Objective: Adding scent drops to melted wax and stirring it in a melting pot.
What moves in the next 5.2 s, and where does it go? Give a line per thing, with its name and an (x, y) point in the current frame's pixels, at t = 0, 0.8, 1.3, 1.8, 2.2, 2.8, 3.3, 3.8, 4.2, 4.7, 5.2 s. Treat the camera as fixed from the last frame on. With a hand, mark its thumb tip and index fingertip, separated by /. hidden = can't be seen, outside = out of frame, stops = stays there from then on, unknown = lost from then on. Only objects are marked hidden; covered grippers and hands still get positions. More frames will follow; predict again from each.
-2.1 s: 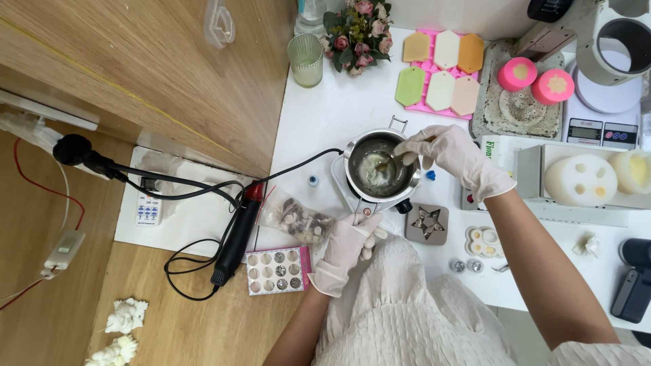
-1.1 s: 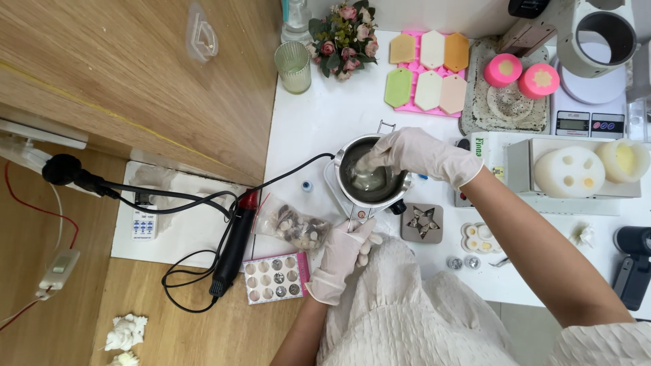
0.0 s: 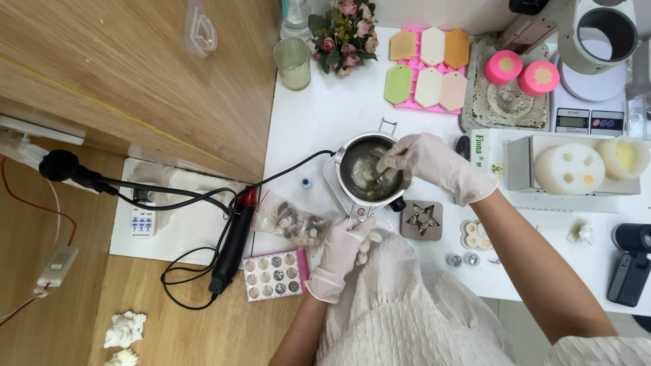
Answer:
gold stirring spoon: (387, 168) (401, 162) (391, 174) (396, 168) (389, 175) (389, 174) (396, 166) (392, 173) (394, 171) (388, 177) (386, 163)
left hand: (371, 221)/(372, 238) (373, 220)/(371, 235) (372, 218)/(371, 233) (373, 219)/(372, 234) (372, 220)/(372, 232) (373, 218)/(372, 232) (371, 220)/(370, 232) (373, 220)/(371, 231) (374, 221)/(374, 235) (371, 223)/(368, 223) (373, 227)/(372, 232)
right hand: (389, 162)/(385, 166) (419, 155)/(407, 157) (410, 163)/(399, 171) (412, 162)/(400, 165) (408, 163)/(398, 167) (406, 165)/(395, 170) (412, 159)/(400, 163) (406, 167)/(395, 170) (407, 165)/(396, 168) (398, 165)/(390, 171) (396, 155)/(387, 160)

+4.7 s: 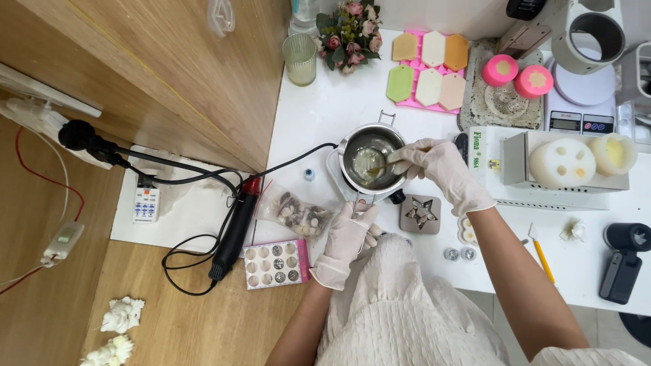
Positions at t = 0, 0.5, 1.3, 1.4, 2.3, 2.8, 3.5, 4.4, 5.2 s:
gold stirring spoon: (393, 164) (390, 149) (382, 159) (385, 148) (387, 154) (391, 166) (395, 147) (413, 159) (397, 165)
left hand: (374, 210)/(371, 211) (376, 214)/(374, 219) (376, 214)/(374, 222) (377, 215)/(374, 223) (379, 216)/(375, 224) (378, 215)/(376, 223) (377, 217)/(373, 224) (376, 219)/(373, 223) (374, 215)/(378, 229)
right hand: (402, 152)/(395, 158) (401, 141)/(392, 147) (391, 147)/(383, 155) (393, 139)/(383, 144) (399, 143)/(391, 150) (401, 151)/(395, 161) (404, 137)/(394, 145) (429, 162)/(420, 156) (405, 177)/(414, 181)

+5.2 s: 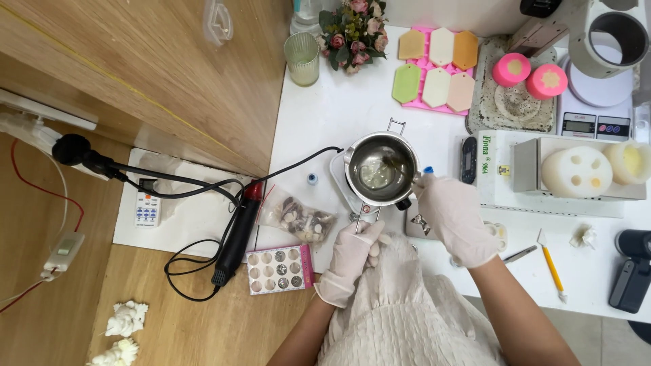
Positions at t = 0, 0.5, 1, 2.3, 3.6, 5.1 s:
gold stirring spoon: (405, 173) (395, 177) (407, 184) (430, 176) stops
small blue scent dropper bottle: (312, 179) (312, 179) (312, 179) (369, 157) (370, 153) (371, 152)
left hand: (380, 225)/(383, 240) (379, 226)/(385, 240) (320, 194)/(299, 172) (361, 157)/(365, 150) (363, 150)/(366, 147) (359, 148)/(363, 144)
right hand: (413, 186)/(423, 190) (395, 185)/(406, 191) (423, 200)/(429, 204) (452, 192)/(450, 200) stops

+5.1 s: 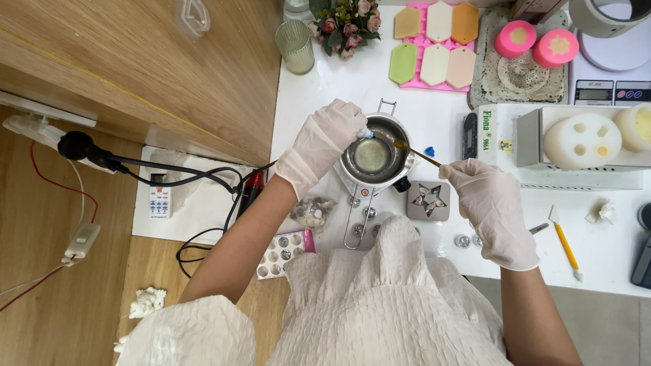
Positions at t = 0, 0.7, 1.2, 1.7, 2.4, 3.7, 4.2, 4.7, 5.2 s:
gold stirring spoon: (420, 155) (390, 151) (390, 153) (392, 150) (401, 158) (396, 155) (399, 169) (393, 178) (397, 161)
small blue scent dropper bottle: (363, 132) (327, 126) (300, 158) (304, 165) stops
left hand: (351, 129)/(354, 126) (335, 139)/(326, 117) (312, 164)/(298, 157) (316, 173)/(304, 163) (371, 223)/(358, 208) (386, 214)/(386, 231) (384, 213)/(385, 230) (385, 215)/(380, 229) (386, 218)/(385, 230)
right hand: (442, 170)/(443, 178) (402, 155)/(409, 170) (402, 158)/(415, 167) (404, 160)/(422, 165) (416, 164)/(427, 167) (416, 167)/(424, 175) (430, 178)/(432, 182) (414, 181)/(421, 184) (422, 175)/(421, 178)

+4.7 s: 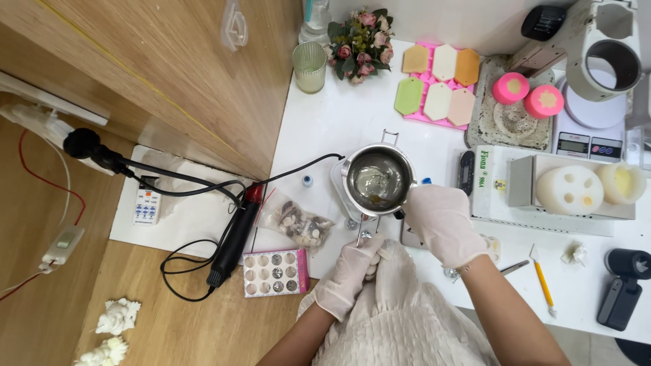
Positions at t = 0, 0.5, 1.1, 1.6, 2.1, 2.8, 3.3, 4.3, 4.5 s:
gold stirring spoon: (394, 202) (399, 186) (399, 189) (406, 196) (400, 188) (410, 190) (399, 186) (401, 199) (405, 198)
right hand: (414, 207)/(421, 211) (422, 201)/(421, 205) (426, 199)/(427, 203) (434, 207)/(434, 208) (429, 198)/(430, 202) (435, 205)/(436, 206) (427, 196)/(429, 200) (426, 204)/(429, 207) (432, 204)/(433, 206)

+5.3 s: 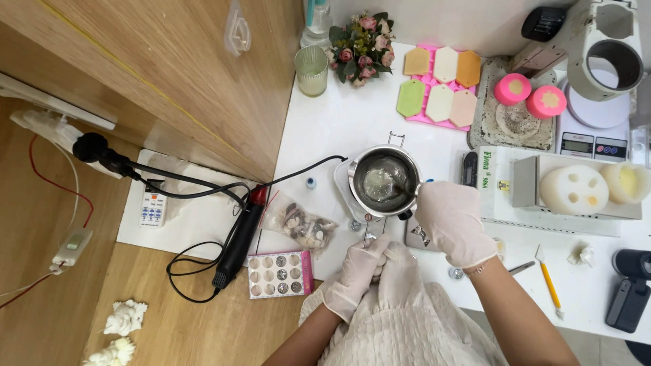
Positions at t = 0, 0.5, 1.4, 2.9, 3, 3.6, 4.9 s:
gold stirring spoon: (406, 191) (396, 196) (392, 196) (397, 198) (402, 178) (389, 195) (398, 200)
right hand: (429, 205)/(429, 207) (418, 202)/(422, 206) (415, 203)/(419, 206) (416, 205)/(423, 208) (425, 199)/(426, 204) (415, 203)/(419, 207) (420, 218)/(420, 219)

